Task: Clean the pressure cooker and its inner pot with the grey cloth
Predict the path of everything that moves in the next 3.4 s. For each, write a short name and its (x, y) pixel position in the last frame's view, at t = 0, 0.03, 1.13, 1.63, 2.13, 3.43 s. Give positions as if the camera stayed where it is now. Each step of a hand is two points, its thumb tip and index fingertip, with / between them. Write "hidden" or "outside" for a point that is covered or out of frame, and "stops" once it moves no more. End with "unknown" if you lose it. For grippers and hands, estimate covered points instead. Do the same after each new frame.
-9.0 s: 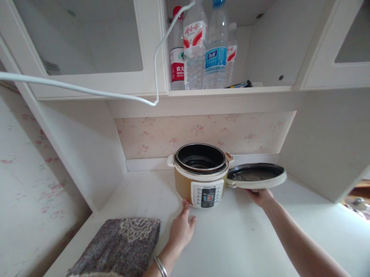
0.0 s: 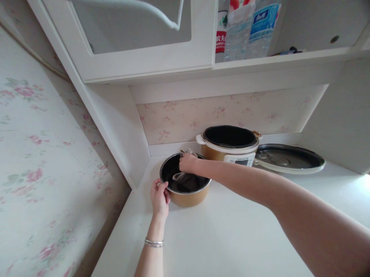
grey patterned cloth: (185, 165) (180, 167) (179, 176) (174, 172) (194, 182) (224, 181)
left hand: (167, 182)/(163, 184) (167, 182)/(163, 184) (167, 182)/(164, 182) (167, 183)/(164, 184) (168, 182)/(164, 183) (170, 188)/(171, 182)
right hand: (185, 173)/(185, 177) (183, 172)/(184, 177) (177, 177)/(175, 177) (181, 183)/(184, 187) (180, 171)/(180, 170) (215, 195)/(214, 201)

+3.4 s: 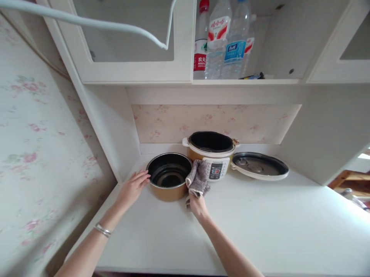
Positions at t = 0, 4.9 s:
left hand: (148, 180)/(151, 176) (161, 178)/(163, 174)

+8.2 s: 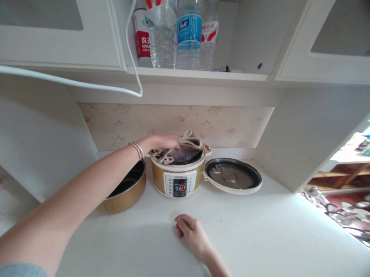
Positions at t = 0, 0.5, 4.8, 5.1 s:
grey patterned cloth: (179, 151) hidden (179, 152) (187, 151)

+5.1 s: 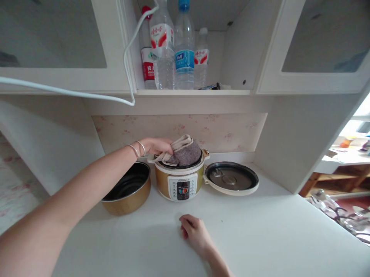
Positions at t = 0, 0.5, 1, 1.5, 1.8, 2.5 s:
gold inner pot with black lining: (127, 189) (127, 189) (127, 189) (127, 189) (126, 187) (110, 168)
grey patterned cloth: (182, 152) (194, 214) outside outside stops
left hand: (172, 158)/(180, 155) (198, 181)/(203, 164) (193, 232)/(192, 227) (94, 212)/(99, 209) (91, 194)/(93, 192) unknown
right hand: (183, 219)/(180, 227) (177, 237)/(173, 244) (171, 260)/(166, 265) (157, 214)/(156, 212) (131, 194)/(138, 181) (118, 182)/(133, 163)

